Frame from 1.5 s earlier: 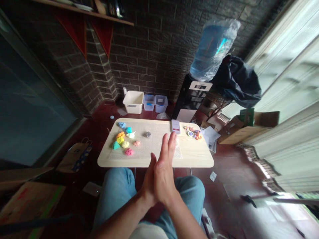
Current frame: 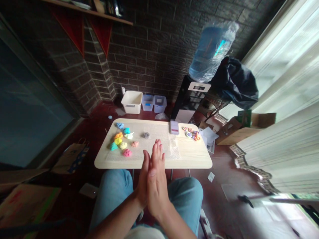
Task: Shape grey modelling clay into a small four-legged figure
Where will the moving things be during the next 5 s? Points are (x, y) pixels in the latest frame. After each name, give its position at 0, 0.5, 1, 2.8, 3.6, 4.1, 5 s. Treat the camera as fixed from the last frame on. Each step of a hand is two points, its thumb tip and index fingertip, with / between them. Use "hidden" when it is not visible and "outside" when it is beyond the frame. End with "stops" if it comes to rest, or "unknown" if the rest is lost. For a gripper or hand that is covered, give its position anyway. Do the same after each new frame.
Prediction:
left hand: (144, 152)/(155, 141) (143, 151)/(152, 140) (140, 152)/(146, 139) (149, 153)/(157, 143) (157, 151)/(164, 141) (148, 148)/(157, 138) (157, 152)/(165, 145)
right hand: (152, 171)/(157, 146) (149, 169)/(156, 143) (143, 173)/(148, 144) (145, 159)/(148, 138) (160, 153)/(158, 138) (151, 157)/(153, 137) (181, 147)/(173, 138)

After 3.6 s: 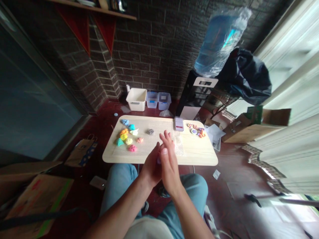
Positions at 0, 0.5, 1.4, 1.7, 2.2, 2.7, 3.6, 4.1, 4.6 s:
purple clay piece: (159, 160) (161, 160) (164, 160) (159, 158) (161, 161) (155, 165) (167, 153) (167, 157) (167, 156)
left hand: (161, 146)/(168, 137) (152, 143)/(161, 133) (161, 147)/(168, 140) (157, 145)/(165, 139) (155, 141)/(169, 139) (146, 139)/(160, 134) (163, 153)/(166, 151) (164, 157)/(168, 153) (165, 156)/(167, 153)
right hand: (164, 147)/(162, 133) (155, 151)/(157, 132) (185, 142)/(177, 133) (172, 148)/(169, 140) (162, 164)/(159, 155) (155, 168)/(155, 159) (167, 159)/(166, 146) (170, 159)/(166, 154) (171, 155)/(169, 160)

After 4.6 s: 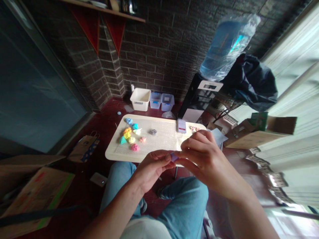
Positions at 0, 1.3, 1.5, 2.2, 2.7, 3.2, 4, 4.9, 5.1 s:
purple clay piece: (174, 157) (172, 153) (174, 155) (175, 157) (175, 159) (173, 158) (173, 159) (173, 165) (173, 165)
left hand: (172, 156)/(174, 154) (171, 157)/(172, 149) (173, 160)/(173, 150) (172, 159)/(173, 153) (173, 160)/(173, 154) (171, 159)/(172, 155) (173, 160)/(172, 154) (170, 160)/(174, 165) (171, 161)/(173, 166)
right hand: (178, 156)/(176, 160) (176, 160)/(174, 145) (176, 159)/(173, 147) (177, 159)/(173, 151) (176, 161)/(175, 158) (177, 163)/(174, 156) (180, 159)/(178, 163) (182, 166)/(178, 162) (181, 168)/(178, 167)

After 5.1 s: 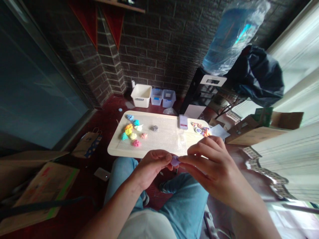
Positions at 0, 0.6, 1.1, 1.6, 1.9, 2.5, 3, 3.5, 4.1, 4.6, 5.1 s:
left hand: (173, 156)/(175, 162) (173, 156)/(175, 161) (173, 156)/(174, 154) (174, 159)/(172, 154) (175, 160)/(172, 153) (174, 160)/(169, 151) (175, 163)/(172, 157) (176, 164)/(175, 159) (178, 173)/(182, 161) (178, 173)/(181, 164) (179, 172)/(181, 165)
right hand: (183, 163)/(180, 162) (184, 162)/(181, 161) (182, 161)/(180, 153) (180, 160)/(178, 155) (181, 159)/(178, 155) (181, 158)/(180, 156) (184, 160)/(181, 159) (186, 162)/(183, 159) (189, 168)/(185, 168) (187, 170)/(183, 168) (187, 171)/(185, 171)

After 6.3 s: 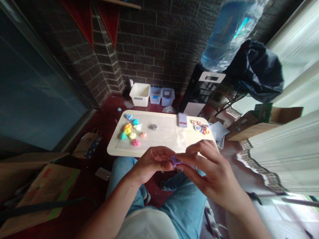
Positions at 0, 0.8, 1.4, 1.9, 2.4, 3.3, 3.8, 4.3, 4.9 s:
purple clay piece: (175, 161) (172, 152) (179, 152) (180, 152) (178, 151) (178, 152) (183, 153) (210, 132) (208, 123)
left hand: (174, 168)/(175, 157) (167, 146)/(178, 159) (169, 144)/(177, 162) (179, 160)/(178, 149) (173, 153)/(178, 149) (173, 155)/(179, 153) (175, 155)/(180, 153) (176, 157)/(179, 159) (169, 143)/(168, 147)
right hand: (181, 165)/(175, 158) (184, 155)/(182, 150) (180, 154)/(180, 152) (183, 154)/(181, 152) (184, 155)/(183, 148) (182, 158)/(183, 151) (185, 156)/(184, 152) (207, 131)/(206, 134) (206, 122)/(208, 121)

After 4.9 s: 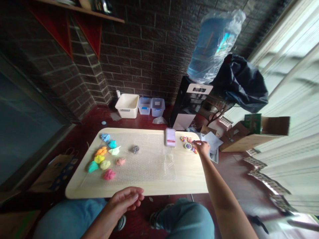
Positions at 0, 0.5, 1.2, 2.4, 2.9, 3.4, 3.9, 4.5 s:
purple clay piece: (197, 143) (195, 143) hidden (193, 151) stops
grey clay lump: (135, 149) (135, 149) (135, 149) (135, 155) (110, 180) (117, 188) (140, 194) (153, 208)
left hand: (140, 194)/(142, 193) (143, 187)/(145, 190) (140, 188)/(142, 190) (133, 148)/(138, 151) (107, 159)/(108, 174) (107, 167)/(113, 188) (107, 197)/(127, 186) (118, 234)/(124, 224)
right hand: (195, 141)/(198, 139) (194, 142)/(197, 140) (196, 140)/(198, 139) (182, 195)/(182, 189) (152, 206)/(154, 198) (139, 207)/(139, 199) (122, 197)/(128, 196) (162, 185)/(149, 205)

